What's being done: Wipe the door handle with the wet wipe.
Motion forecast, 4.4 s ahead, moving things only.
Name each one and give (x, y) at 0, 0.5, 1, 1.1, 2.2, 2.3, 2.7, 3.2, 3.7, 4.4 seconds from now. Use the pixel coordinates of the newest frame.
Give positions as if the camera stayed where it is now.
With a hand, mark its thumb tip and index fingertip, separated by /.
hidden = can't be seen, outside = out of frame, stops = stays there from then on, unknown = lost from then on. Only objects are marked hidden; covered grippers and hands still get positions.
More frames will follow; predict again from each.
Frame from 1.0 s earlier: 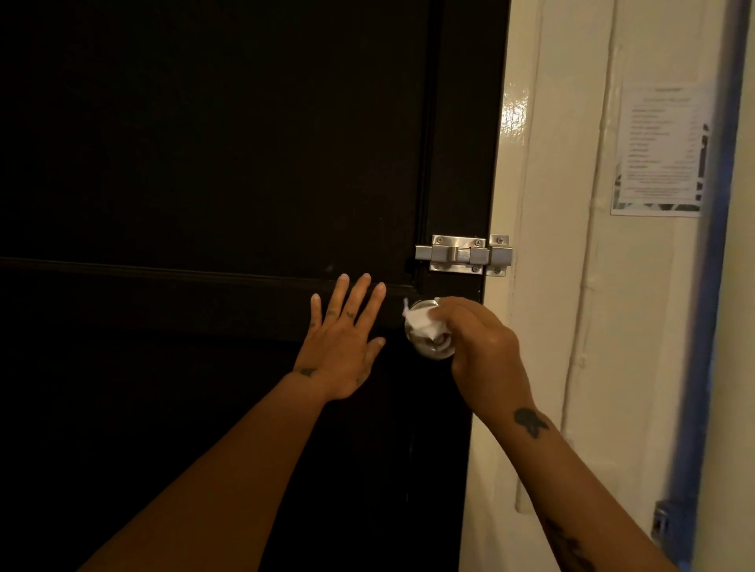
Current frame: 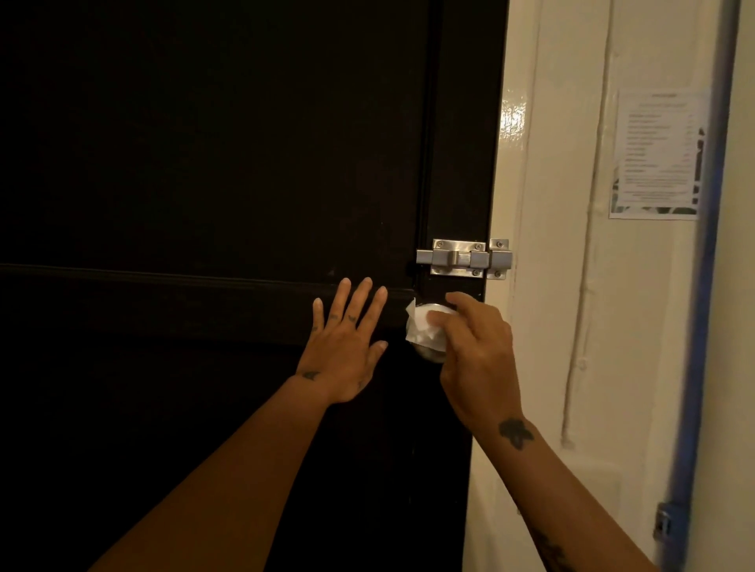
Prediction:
white wet wipe: (425, 327) (423, 315) (474, 317) (450, 315) (452, 323) (457, 347) (445, 337) (425, 359) (405, 369) (448, 397)
right hand: (419, 338)/(437, 316) (425, 329)/(439, 326) (467, 322)/(467, 309) (449, 334)/(450, 315) (443, 359)/(450, 322) (447, 383)/(452, 346) (438, 364)/(442, 337) (418, 374)/(430, 347) (418, 388)/(408, 374) (458, 390)/(453, 391)

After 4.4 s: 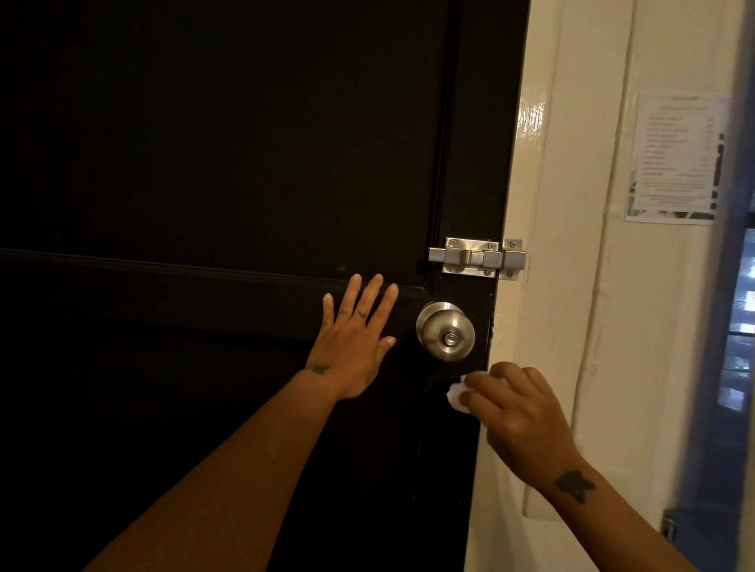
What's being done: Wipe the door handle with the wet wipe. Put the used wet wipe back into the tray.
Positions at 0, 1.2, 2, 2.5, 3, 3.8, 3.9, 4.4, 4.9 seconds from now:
white wet wipe: (458, 396) (493, 414) outside outside outside outside outside outside outside
left hand: (391, 330)/(390, 279) (387, 334)/(390, 281) outside outside outside outside outside outside outside
right hand: (468, 390)/(462, 391) (498, 418)/(489, 420) outside outside outside unknown

